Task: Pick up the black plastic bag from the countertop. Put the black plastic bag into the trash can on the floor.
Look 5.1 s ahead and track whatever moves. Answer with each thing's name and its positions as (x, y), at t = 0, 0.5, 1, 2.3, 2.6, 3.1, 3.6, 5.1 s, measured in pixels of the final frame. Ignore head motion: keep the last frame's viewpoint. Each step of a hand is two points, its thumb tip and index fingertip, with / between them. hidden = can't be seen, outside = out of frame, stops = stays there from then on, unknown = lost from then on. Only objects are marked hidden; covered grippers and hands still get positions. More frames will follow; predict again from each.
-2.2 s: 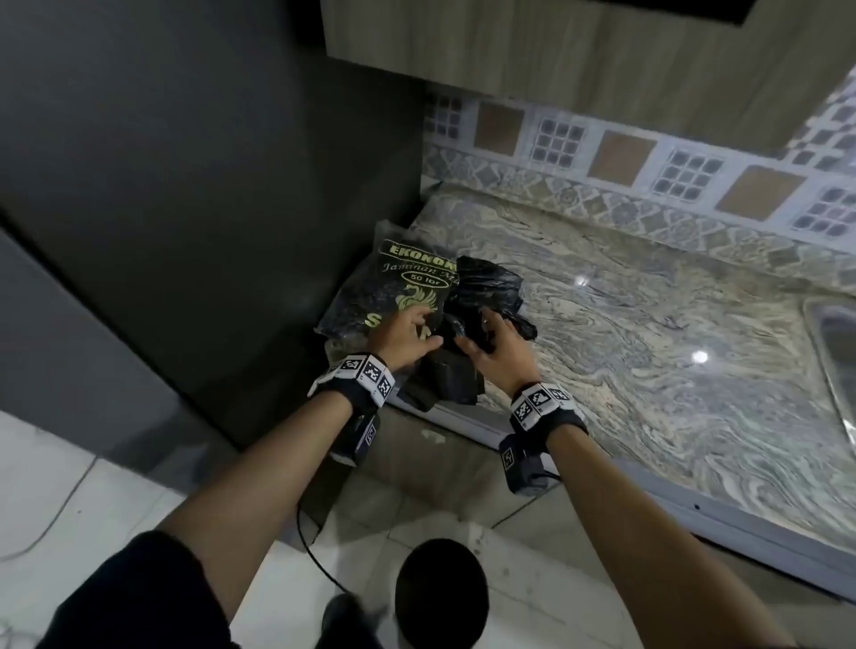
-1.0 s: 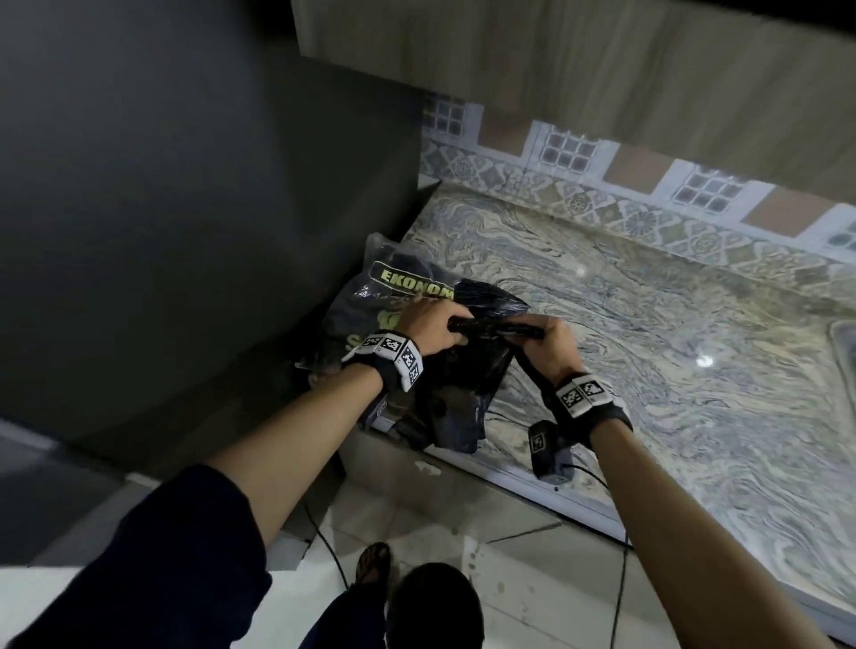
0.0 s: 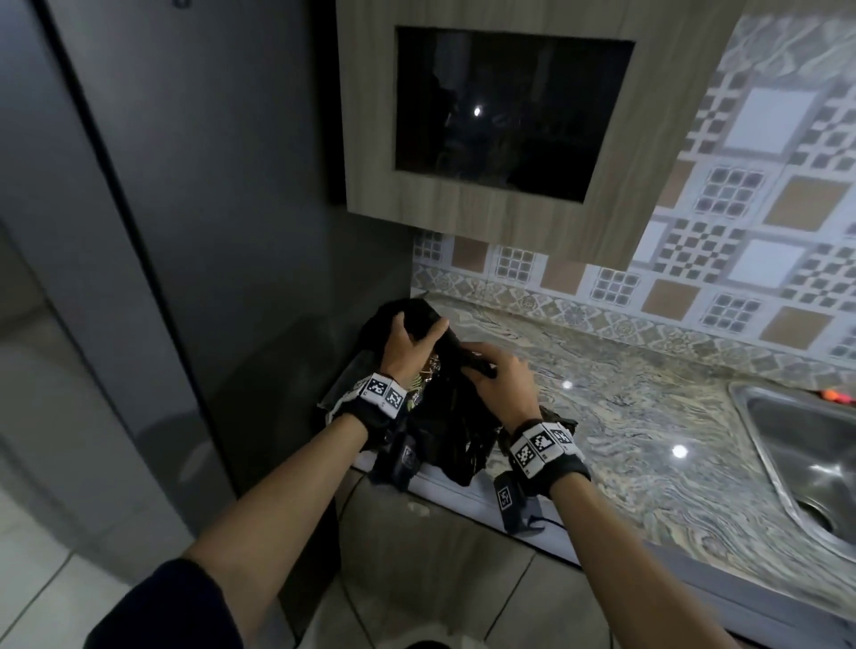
black plastic bag: (448, 388) (388, 407) (386, 412) outside outside outside outside outside
left hand: (443, 322)/(403, 313) (390, 361)/(393, 308) (392, 344)/(388, 286) outside outside outside outside (423, 642)/(419, 638)
right hand: (465, 370)/(459, 345) (401, 348)/(409, 297) (440, 336)/(426, 303) outside outside outside outside outside

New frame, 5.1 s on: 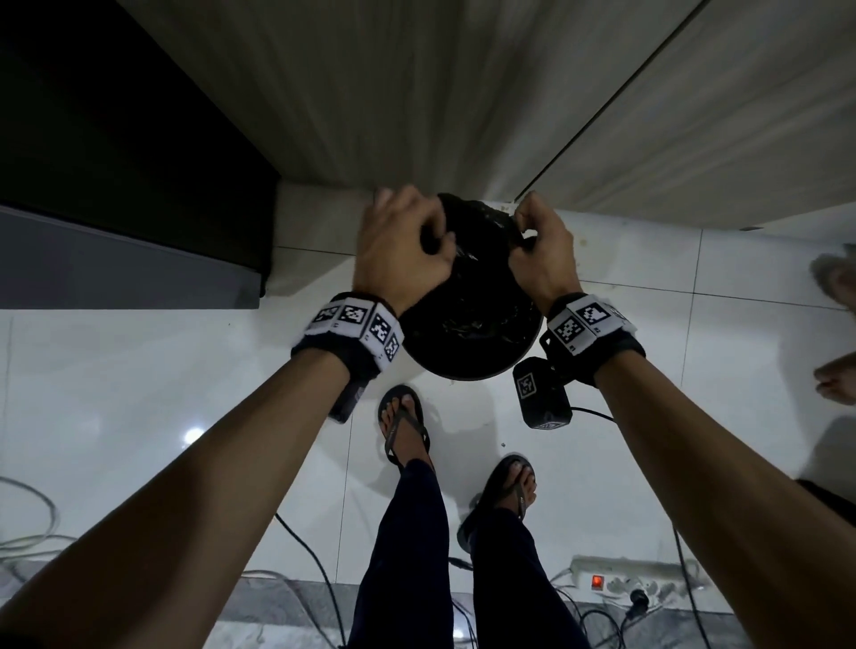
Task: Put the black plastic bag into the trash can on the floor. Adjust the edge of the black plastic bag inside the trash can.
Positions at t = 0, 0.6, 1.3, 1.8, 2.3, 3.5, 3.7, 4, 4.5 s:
black plastic bag: (471, 268) (461, 258) (468, 270) (462, 296) (463, 313) (451, 285) (447, 292) (450, 290) (438, 297)
left hand: (448, 234)/(437, 231) (433, 266)/(413, 218) (445, 246)/(448, 213) (406, 306)/(400, 261) (409, 351)/(389, 324) (397, 226)/(416, 202) (382, 246)/(396, 220) (415, 235)/(433, 201) (428, 224)/(441, 211)
right hand: (521, 254)/(516, 236) (492, 257)/(506, 224) (481, 234)/(477, 211) (526, 289)/(530, 244) (523, 339)/(551, 302) (508, 253)/(502, 216) (492, 250)/(493, 219) (511, 249)/(504, 227) (468, 252)/(476, 222)

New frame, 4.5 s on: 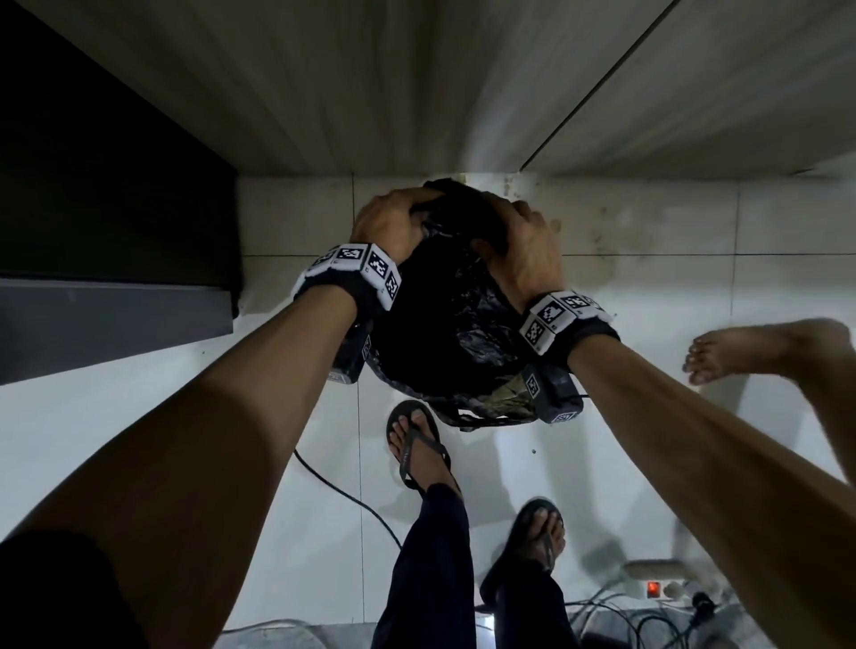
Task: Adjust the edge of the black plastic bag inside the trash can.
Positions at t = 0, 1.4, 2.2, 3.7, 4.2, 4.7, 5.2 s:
black plastic bag: (448, 301) (444, 281) (454, 295) (467, 296) (463, 295) (457, 299) (419, 267)
round black trash can: (455, 308) (455, 308) (455, 308) (455, 308) (455, 308) (459, 301) (418, 268)
left hand: (426, 209)/(440, 189) (429, 200)/(439, 180) (375, 239)/(404, 204) (477, 210)/(487, 189) (383, 236)/(399, 200) (418, 348)/(352, 324) (374, 325)/(299, 278)
right hand: (481, 240)/(486, 199) (499, 204)/(507, 179) (516, 225)/(511, 217) (520, 239)/(519, 192) (536, 251)/(530, 216) (546, 290)/(561, 247) (509, 285)/(522, 208)

